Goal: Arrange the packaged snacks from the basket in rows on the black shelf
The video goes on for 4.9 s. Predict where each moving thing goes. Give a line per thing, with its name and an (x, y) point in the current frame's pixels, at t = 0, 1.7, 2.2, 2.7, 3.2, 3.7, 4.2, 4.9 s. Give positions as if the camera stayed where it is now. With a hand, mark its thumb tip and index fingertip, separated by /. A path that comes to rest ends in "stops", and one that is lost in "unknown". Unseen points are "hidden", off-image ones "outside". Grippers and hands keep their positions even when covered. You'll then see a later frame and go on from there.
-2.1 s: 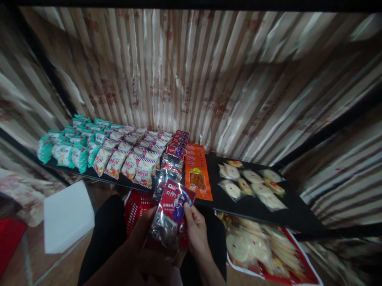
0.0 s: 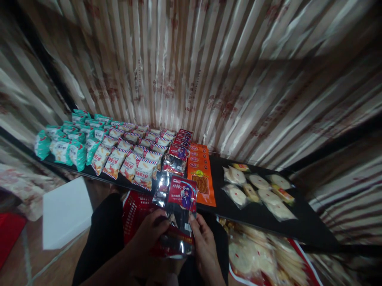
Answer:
dark red and silver snack packet: (178, 214) (190, 146) (192, 141) (192, 147) (191, 154) (178, 161) (176, 161) (174, 159)
left hand: (169, 222)/(170, 221) (187, 166)/(184, 159) (187, 168)/(183, 156) (187, 167)/(182, 156) (178, 165)/(178, 154) (169, 163)/(171, 158) (169, 167)/(170, 161) (168, 167)/(170, 162)
right hand: (190, 216)/(186, 212) (197, 149)/(196, 150) (197, 142)/(198, 144) (198, 148)/(199, 149) (197, 155)/(197, 156) (185, 162)/(185, 162) (182, 167)/(184, 164) (177, 161)/(179, 151)

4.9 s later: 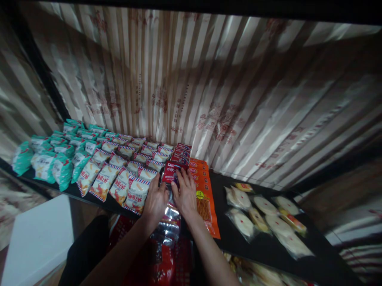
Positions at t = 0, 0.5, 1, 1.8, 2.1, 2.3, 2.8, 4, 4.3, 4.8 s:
dark red and silver snack packet: (172, 180) (171, 176) (183, 183) (220, 213) (214, 214) (208, 207) (185, 177) (174, 171) stops
left hand: (165, 189)/(167, 183) (164, 189)/(167, 183) (171, 190)/(178, 184) (181, 197)/(179, 183) (180, 204)/(177, 188) (179, 208)/(177, 191) (178, 211)/(176, 198) (176, 210)/(177, 191) (176, 210)/(176, 194) (175, 209)/(175, 194)
right hand: (174, 182)/(177, 171) (172, 178)/(173, 169) (195, 181)/(197, 176) (218, 216)/(219, 223) (214, 216)/(214, 222) (210, 210)/(210, 213) (192, 175)/(193, 175) (180, 171)/(183, 168) (179, 173)/(181, 170) (175, 175)/(179, 167)

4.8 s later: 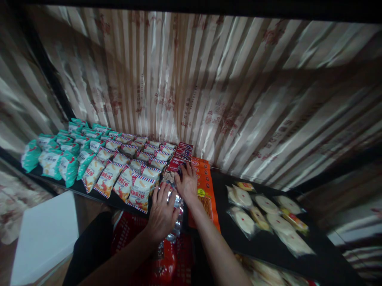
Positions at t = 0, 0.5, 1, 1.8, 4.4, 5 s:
orange spicy strip packet: hidden hidden hidden hidden (140, 258) (129, 277)
left hand: (177, 205)/(177, 191) (176, 206)/(178, 194) (178, 210)/(177, 193) (174, 212)/(178, 200) unknown
right hand: (177, 173)/(181, 165) (167, 172)/(173, 164) (168, 171)/(173, 165) (186, 173)/(187, 167) (139, 264)/(137, 269) outside

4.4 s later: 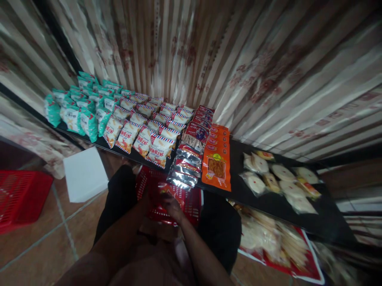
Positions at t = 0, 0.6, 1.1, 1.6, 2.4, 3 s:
orange spicy strip packet: (160, 199) (154, 209) (139, 227) (196, 229) (221, 178) (217, 174)
right hand: (159, 202)/(158, 205) (165, 236)/(154, 224) (164, 219)/(159, 210) (216, 221)/(204, 215) (236, 174)/(231, 175) (231, 171)/(230, 167)

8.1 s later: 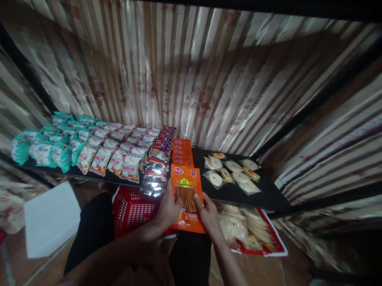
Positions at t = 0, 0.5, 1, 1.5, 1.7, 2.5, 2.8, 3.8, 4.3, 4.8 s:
orange spicy strip packet: (186, 199) (188, 186) (187, 186) (187, 187) (187, 188) (184, 187) stops
left hand: (178, 198)/(172, 180) (181, 189)/(178, 177) (181, 190)/(178, 180) (193, 178)/(192, 169) stops
right hand: (195, 195)/(192, 194) (196, 182)/(197, 179) (195, 183)/(198, 176) (195, 184)/(198, 178) (196, 185)/(197, 179) (196, 168)/(194, 167) (194, 168)/(192, 167) (182, 150)/(181, 146) (177, 149)/(177, 145) (177, 148)/(177, 144)

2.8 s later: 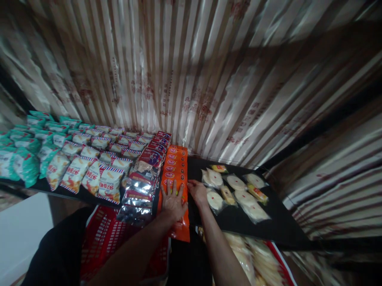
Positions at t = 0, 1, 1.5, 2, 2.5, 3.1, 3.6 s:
right hand: (189, 183)/(186, 181) (175, 160)/(175, 154) (170, 158)/(171, 153) (170, 156)/(170, 152) (184, 156)/(184, 153) (187, 159)/(186, 156) (170, 160)/(171, 154)

